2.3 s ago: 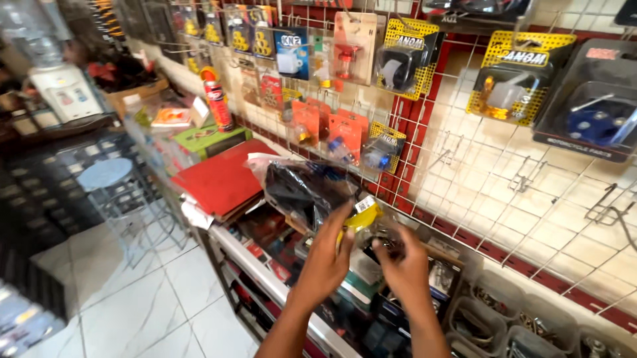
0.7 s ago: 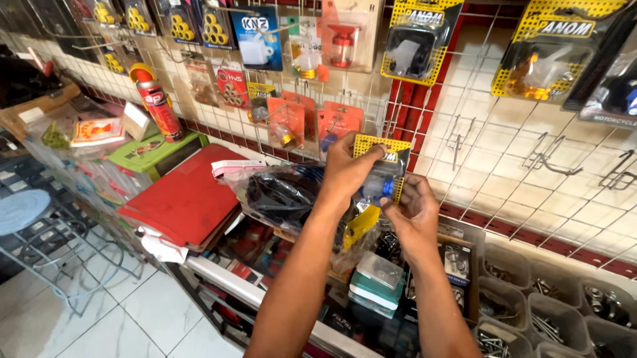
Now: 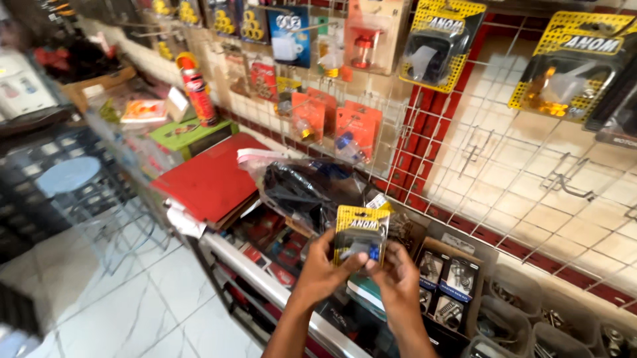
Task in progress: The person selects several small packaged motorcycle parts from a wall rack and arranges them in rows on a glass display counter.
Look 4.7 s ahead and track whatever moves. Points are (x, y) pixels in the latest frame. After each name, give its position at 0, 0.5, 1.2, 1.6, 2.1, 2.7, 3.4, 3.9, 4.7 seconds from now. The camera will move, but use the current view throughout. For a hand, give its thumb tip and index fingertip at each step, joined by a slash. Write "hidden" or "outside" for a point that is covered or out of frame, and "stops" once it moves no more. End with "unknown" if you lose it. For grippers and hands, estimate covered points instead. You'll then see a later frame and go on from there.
yellow ANOM blister pack with blue part: (360, 237) (359, 333) outside outside hidden hidden hidden hidden hidden
left hand: (366, 258)/(361, 236) outside/(341, 336) outside outside unknown
right hand: (368, 263)/(375, 243) (372, 343)/(367, 316) outside outside unknown

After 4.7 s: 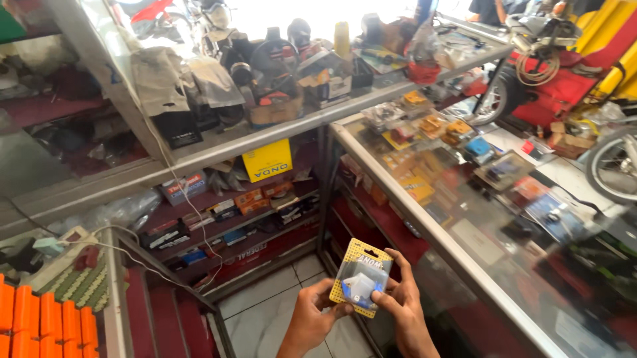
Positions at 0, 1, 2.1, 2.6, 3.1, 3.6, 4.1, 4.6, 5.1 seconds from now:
yellow ANOM blister pack with blue part: (361, 277) (386, 171) (405, 131) (405, 132) (402, 133) (402, 133) (402, 133) hidden hidden
left hand: (353, 306)/(352, 288) (372, 183)/(376, 187) (384, 119)/(388, 104) (387, 126)/(389, 113) (384, 124)/(386, 111) (381, 126)/(383, 119) (469, 263)/(495, 256) outside outside
right hand: (374, 295)/(388, 252) (391, 177)/(416, 154) (409, 126)/(421, 132) (410, 128)/(420, 134) (408, 129)/(426, 139) (403, 150)/(423, 149) (479, 284)/(509, 290) outside outside

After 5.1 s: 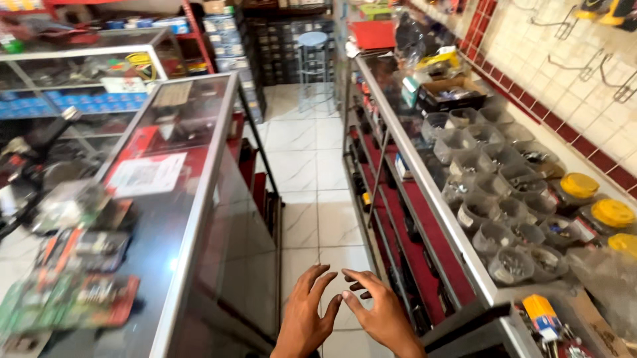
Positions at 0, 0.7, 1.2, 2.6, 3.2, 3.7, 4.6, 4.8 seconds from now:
left hand: (338, 299)/(333, 275) (320, 205)/(318, 189) (345, 157)/(344, 144) (345, 83)/(346, 73) (347, 77)/(348, 69) (367, 49)/(369, 40) outside outside
right hand: (345, 294)/(345, 271) (326, 198)/(327, 186) (355, 150)/(357, 142) (355, 78)/(357, 74) (376, 61)/(378, 58) (398, 35)/(402, 33) (428, 10)/outside (429, 12)/(443, 2)

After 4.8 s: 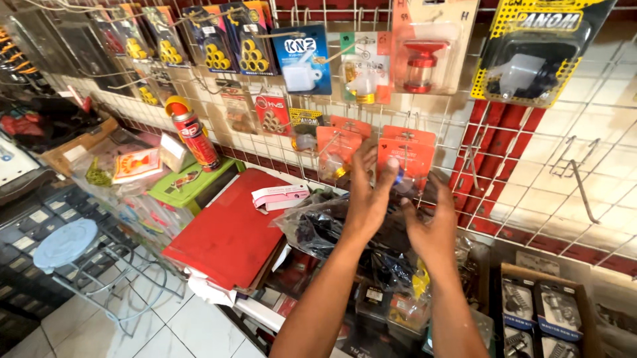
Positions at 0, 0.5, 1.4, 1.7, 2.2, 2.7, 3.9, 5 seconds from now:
orange blister pack with blue part: (403, 168) (396, 187) (337, 278) outside outside hidden hidden hidden
left hand: (394, 162)/(373, 139) (398, 169)/(377, 154) (358, 319)/(330, 264) outside outside unknown
right hand: (405, 200)/(430, 172) (394, 215)/(424, 178) (360, 326)/(369, 274) outside/(331, 353) outside unknown

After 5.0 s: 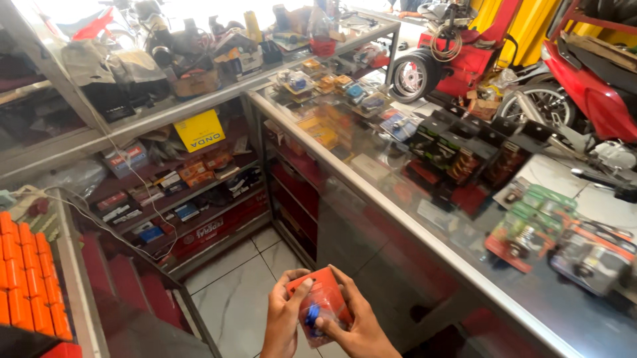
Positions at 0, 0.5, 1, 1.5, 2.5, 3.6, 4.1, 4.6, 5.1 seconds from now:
orange blister pack with blue part: (320, 306) (265, 263) (278, 185) (320, 158) (316, 120) (325, 113) stops
left hand: (307, 281)/(309, 280) (249, 233)/(252, 237) (255, 171)/(257, 168) (289, 146)/(293, 144) (289, 104)/(292, 98) (292, 100)/(296, 93) (291, 99)/(294, 92) (287, 102)/(290, 98) (313, 182)/(326, 173)
right hand: (317, 322)/(330, 269) (252, 254)/(259, 209) (267, 161)/(282, 140) (313, 134)/(333, 126) (298, 108)/(317, 92) (300, 100)/(318, 87) (305, 100)/(316, 86) (301, 119)/(311, 109) (307, 190)/(324, 183)

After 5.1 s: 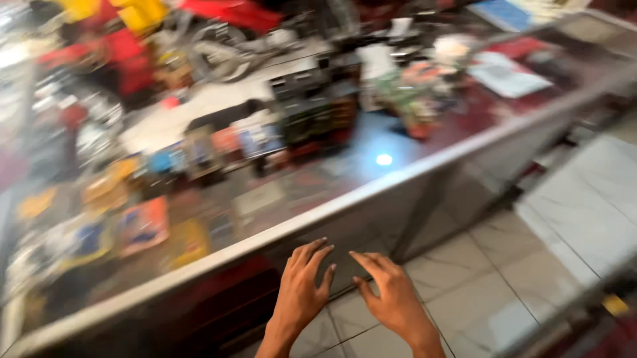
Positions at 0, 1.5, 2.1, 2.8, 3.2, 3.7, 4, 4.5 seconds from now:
left hand: (333, 267)/(330, 245) (596, 241)/(611, 230) outside outside outside outside outside outside
right hand: (353, 278)/(351, 251) (623, 245)/(635, 232) outside outside outside outside outside outside

